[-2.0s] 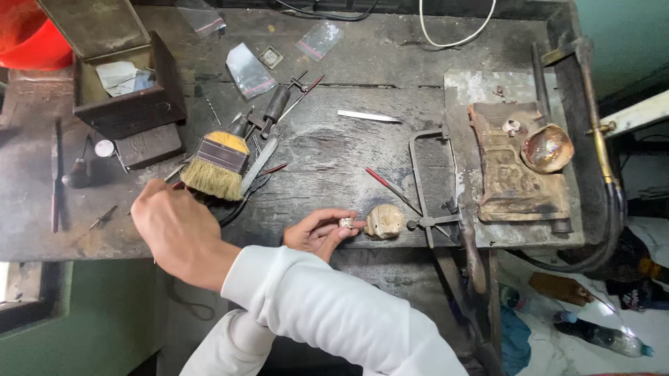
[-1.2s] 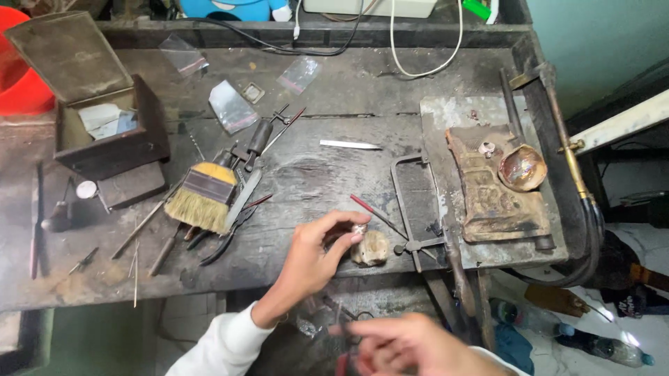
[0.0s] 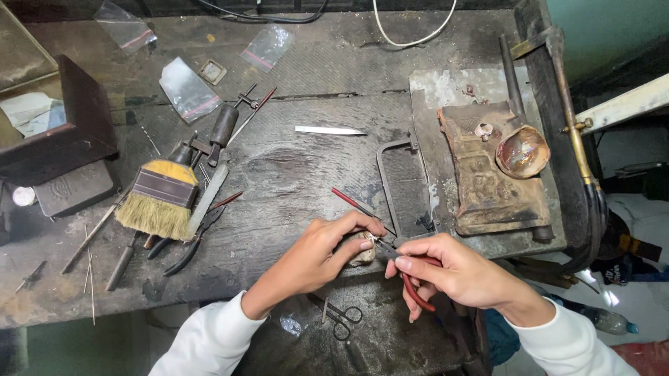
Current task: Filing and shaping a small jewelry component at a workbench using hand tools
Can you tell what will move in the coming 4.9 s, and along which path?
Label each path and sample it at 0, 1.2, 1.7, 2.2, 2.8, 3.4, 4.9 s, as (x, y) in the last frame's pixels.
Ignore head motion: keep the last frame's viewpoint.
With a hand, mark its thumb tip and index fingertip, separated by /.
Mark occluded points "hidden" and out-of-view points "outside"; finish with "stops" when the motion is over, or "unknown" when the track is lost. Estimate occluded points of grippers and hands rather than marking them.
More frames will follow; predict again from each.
red-handled cutting pliers: (410, 272) (401, 255) (430, 253) (418, 209) (404, 209) stops
silver ring band: (367, 238) (365, 239) (367, 239) (361, 236) (356, 277) (359, 275) (352, 271)
small silver prong setting: hidden hidden (375, 239) (366, 235) (358, 264) (361, 263) (363, 266)
left hand: (369, 240)/(381, 233) (371, 243)/(378, 232) (367, 244)/(378, 232) (358, 241)/(368, 226) (350, 276)/(351, 260) (351, 280)/(355, 262) (354, 280)/(348, 261)
right hand: (395, 262)/(390, 283) (396, 253)/(403, 273) (427, 244)/(418, 273) (401, 214)/(405, 190) (362, 286)/(374, 261) (363, 284)/(372, 260) (374, 273)/(373, 268)

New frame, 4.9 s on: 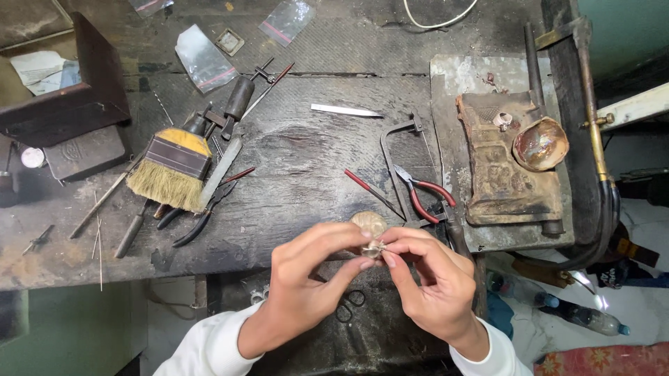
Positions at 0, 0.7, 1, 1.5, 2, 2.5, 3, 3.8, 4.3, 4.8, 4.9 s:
silver ring band: (370, 251) (366, 251) (365, 252) (357, 247) (362, 256) (361, 256) (360, 260) (366, 265) stops
small silver prong setting: (379, 248) (376, 251) (376, 253) (386, 259) (375, 258) (372, 256) (372, 259) (378, 264) stops
left hand: (372, 260)/(367, 240) (371, 255)/(368, 247) (370, 259)/(364, 246) (357, 257)/(356, 240) (361, 261)/(365, 248) (363, 259)/(360, 252) (366, 264)/(362, 257) (371, 270)/(364, 260) stops
right hand: (390, 255)/(389, 250) (385, 260)/(384, 249) (384, 261)/(384, 251) (398, 269)/(400, 257) (388, 269)/(383, 260) (382, 268)/(381, 257) (387, 261)/(380, 260) (387, 274)/(390, 264) stops

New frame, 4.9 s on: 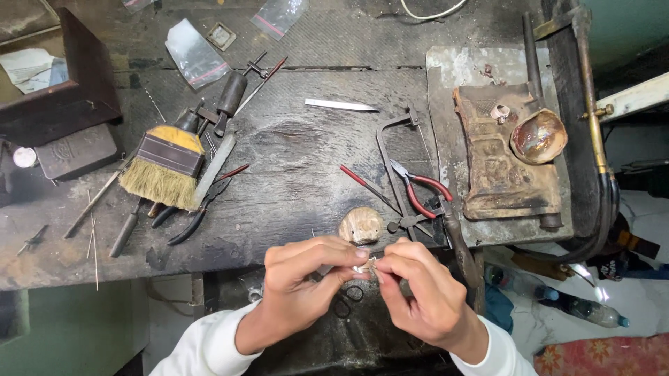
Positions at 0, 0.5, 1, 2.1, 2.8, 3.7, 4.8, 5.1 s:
silver ring band: (361, 267) (357, 263) (365, 261) (373, 250) (363, 257) (368, 259) stops
small silver prong setting: (372, 263) (369, 260) (374, 264) (371, 239) (360, 248) (366, 250) (372, 268) (372, 269)
left hand: (365, 269)/(360, 261) (355, 257)/(356, 254) (366, 268)/(367, 253) (362, 259)/(362, 251) (358, 259)/(361, 261) (361, 262)/(363, 261) stops
right hand: (382, 274)/(384, 264) (376, 272)/(384, 263) (379, 275)/(389, 255) (369, 264)/(376, 233) (362, 268)/(364, 245) (367, 273)/(371, 243) (371, 274)/(381, 255) (369, 273)/(380, 258)

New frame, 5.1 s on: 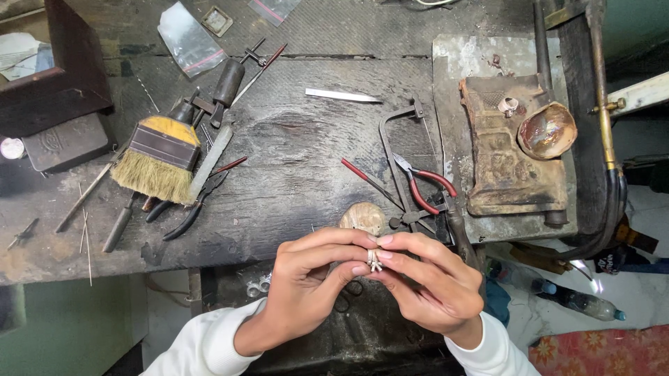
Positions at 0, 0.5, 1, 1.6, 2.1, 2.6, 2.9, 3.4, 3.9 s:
silver ring band: (372, 256) (373, 257) (373, 257) (364, 248) (322, 232) (283, 217) stops
small silver prong setting: (375, 266) (374, 269) (374, 268) (371, 248) (363, 259) (348, 280) (350, 263) (373, 242) (374, 233)
red-handled needle file: (372, 184) (372, 184) (372, 184) (372, 184) (372, 184) (372, 184) (349, 167) (422, 197) (407, 280)
left hand: (367, 261)/(374, 260) (364, 261)/(373, 259) (365, 259)/(373, 259) (358, 256)/(359, 251) (308, 249)/(311, 236) (345, 278)/(348, 279) (345, 266)/(346, 264) (368, 242)/(371, 238) (371, 233)/(374, 231)
right hand: (372, 270)/(383, 255) (370, 270)/(383, 258) (372, 269)/(383, 257) (379, 252)/(376, 245) (369, 270)/(359, 259) (350, 283)/(360, 275) (354, 175)/(357, 158) (458, 178)/(457, 188) (397, 311)/(421, 273)

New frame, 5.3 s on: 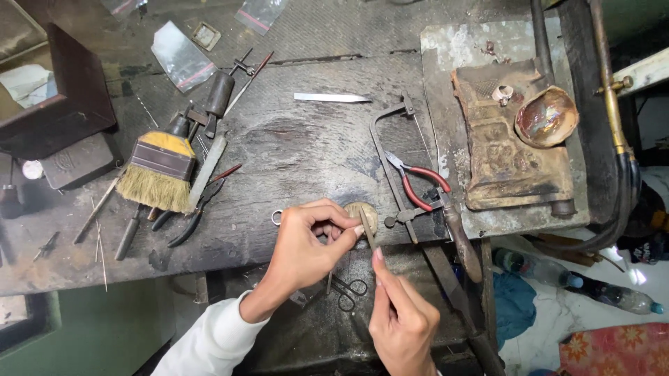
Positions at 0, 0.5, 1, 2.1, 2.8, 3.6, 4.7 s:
red-handled needle file: (370, 236) (365, 221) (370, 235) (371, 236) (367, 228) (373, 238) (367, 230)
right hand: (384, 276)/(375, 255) (380, 261)/(372, 239) (383, 275)/(379, 254) (386, 280)/(377, 257) (381, 272)/(375, 246) (385, 274)/(380, 256) (372, 274)/(375, 252)

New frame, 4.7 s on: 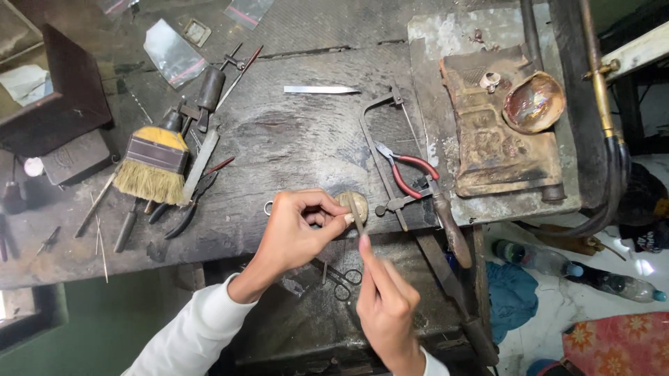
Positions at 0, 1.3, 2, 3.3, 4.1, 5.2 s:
red-handled needle file: (358, 219) (359, 235) (372, 232) (361, 210) (359, 231) (351, 212)
right hand: (363, 261)/(364, 239) (371, 274)/(367, 256) (381, 268)/(381, 250) (370, 247)/(370, 223) (368, 272)/(367, 247) (363, 253)/(358, 229)

